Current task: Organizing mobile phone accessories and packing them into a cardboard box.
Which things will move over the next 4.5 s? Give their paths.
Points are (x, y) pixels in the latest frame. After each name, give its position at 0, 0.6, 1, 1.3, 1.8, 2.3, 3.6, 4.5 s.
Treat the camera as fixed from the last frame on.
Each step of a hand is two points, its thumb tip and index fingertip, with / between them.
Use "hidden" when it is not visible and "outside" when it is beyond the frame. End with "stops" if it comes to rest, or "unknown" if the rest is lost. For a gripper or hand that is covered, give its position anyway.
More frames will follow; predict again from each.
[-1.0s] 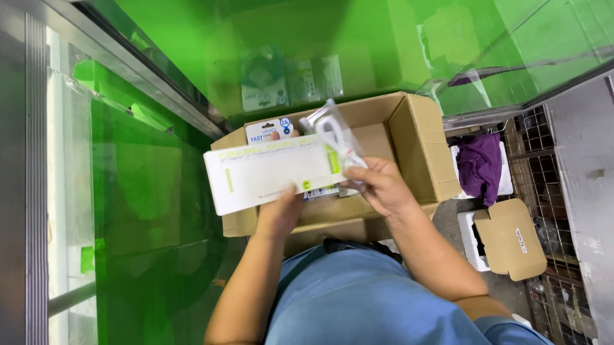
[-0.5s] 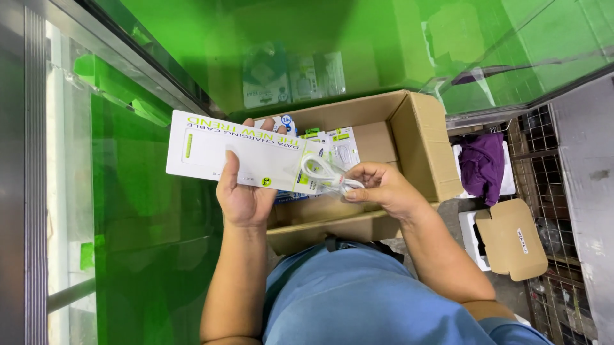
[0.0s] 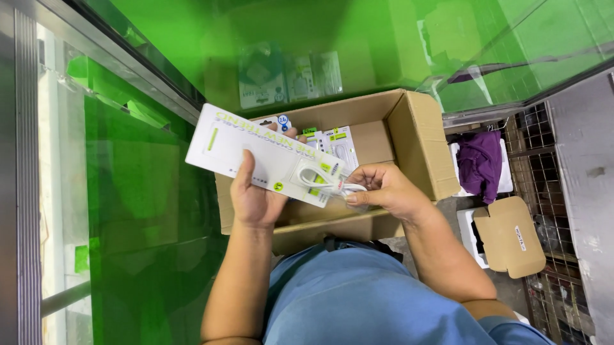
white and green cable package card: (261, 156) (236, 157) (262, 160) (278, 163) (270, 169) (281, 173) (244, 203) (311, 192)
coiled white cable in clear blister: (328, 183) (331, 183) (327, 188) (324, 184) (317, 190) (283, 174) (252, 213) (309, 205)
left hand: (244, 151)/(275, 126) (220, 156)/(247, 126) (244, 156)/(273, 132) (264, 159)/(293, 138) (243, 161)/(276, 140) (289, 176)/(293, 152) (253, 207)/(243, 193) (318, 201)/(309, 177)
right hand: (352, 200)/(347, 186) (355, 201)/(351, 185) (350, 204)/(347, 186) (344, 197)/(339, 170) (351, 208)/(334, 176) (319, 191)/(319, 176) (315, 167)/(315, 152) (328, 137)/(329, 132)

